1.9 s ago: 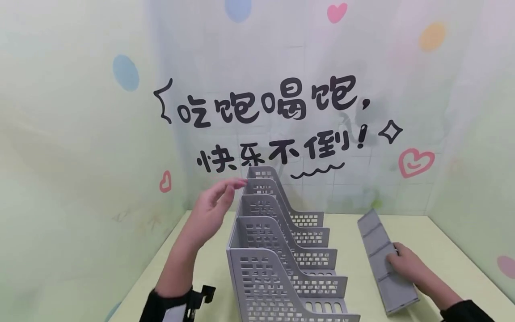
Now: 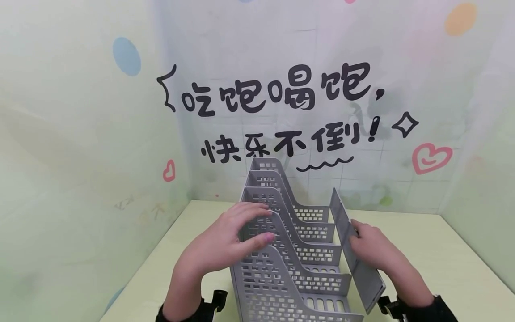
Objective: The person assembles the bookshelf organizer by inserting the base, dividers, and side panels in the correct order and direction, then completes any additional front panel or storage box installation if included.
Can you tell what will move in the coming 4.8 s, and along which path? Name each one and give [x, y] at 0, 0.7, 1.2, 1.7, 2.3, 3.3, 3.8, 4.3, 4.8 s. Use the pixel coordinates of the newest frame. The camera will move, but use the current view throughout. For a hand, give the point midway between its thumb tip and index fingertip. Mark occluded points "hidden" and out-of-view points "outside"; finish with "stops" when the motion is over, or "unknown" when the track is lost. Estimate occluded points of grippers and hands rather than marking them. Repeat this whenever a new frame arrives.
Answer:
long gray front panel: [352, 248] [351, 246] [349, 247] [348, 248] [346, 248] [341, 254] [341, 255] [342, 254] [345, 256]
right hand: [344, 227] [340, 225] [340, 227] [340, 224] [337, 224] [332, 233] [334, 242] stops

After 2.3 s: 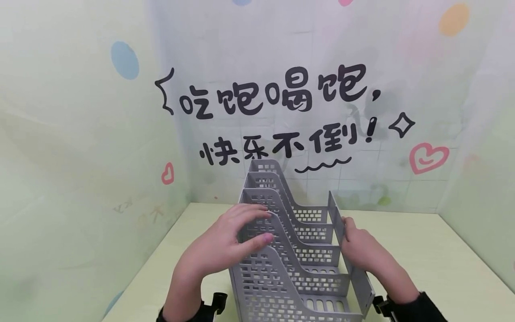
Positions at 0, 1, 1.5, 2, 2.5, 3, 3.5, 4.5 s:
long gray front panel: [344, 249] [340, 255] [340, 256] [341, 255] [344, 257] [346, 256] [346, 256] [379, 212]
left hand: [265, 226] [265, 228] [264, 228] [263, 222] [266, 224] [269, 186] [274, 192] [275, 196]
right hand: [335, 225] [331, 234] [333, 242] [335, 242] [334, 241] [329, 242] [326, 245] [347, 187]

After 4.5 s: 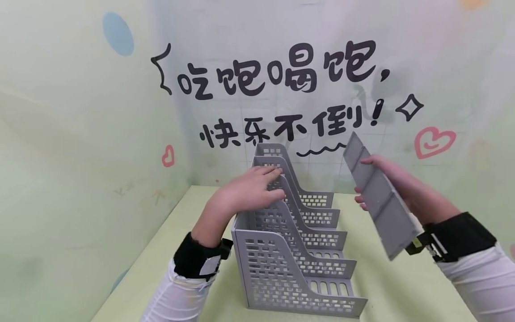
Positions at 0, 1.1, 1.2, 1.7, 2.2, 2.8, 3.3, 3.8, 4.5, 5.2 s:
long gray front panel: [380, 197] [360, 232] [360, 232] [360, 231] [359, 231] [359, 232] [360, 231] [358, 232] stops
right hand: [349, 171] [338, 206] stops

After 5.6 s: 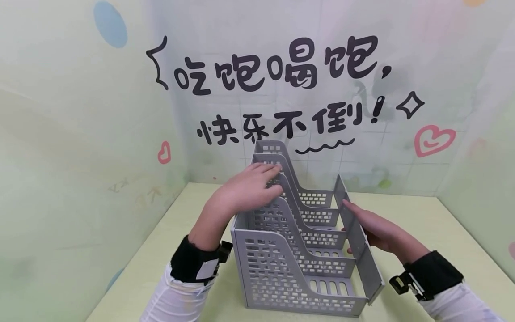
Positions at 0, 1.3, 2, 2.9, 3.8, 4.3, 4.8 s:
right hand: [333, 210] [337, 199] [335, 200] [332, 206] stops

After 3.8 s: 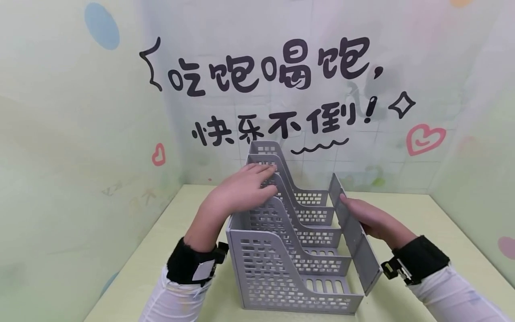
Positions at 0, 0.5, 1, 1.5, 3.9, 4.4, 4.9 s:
right hand: [329, 203] [328, 204] [328, 205] [330, 205] [335, 226] [332, 185] [325, 184]

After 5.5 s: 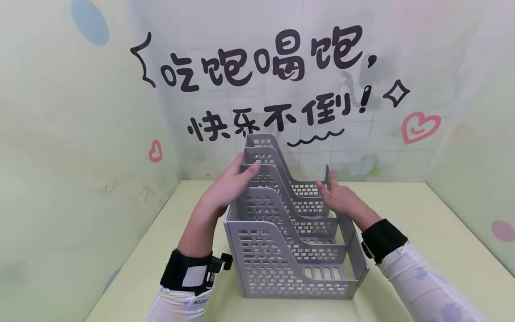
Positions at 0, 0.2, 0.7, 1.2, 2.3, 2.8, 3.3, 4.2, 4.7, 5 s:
long gray front panel: [346, 227] [347, 226] [346, 226] [345, 224] [344, 223] [343, 229] [342, 234] [341, 232] [343, 241] [318, 273]
left hand: [247, 154] [236, 149] [239, 155] stops
right hand: [318, 176] [319, 176] [322, 179] [326, 185] [323, 174] [320, 179] [318, 187] [319, 193] [335, 208] [347, 244]

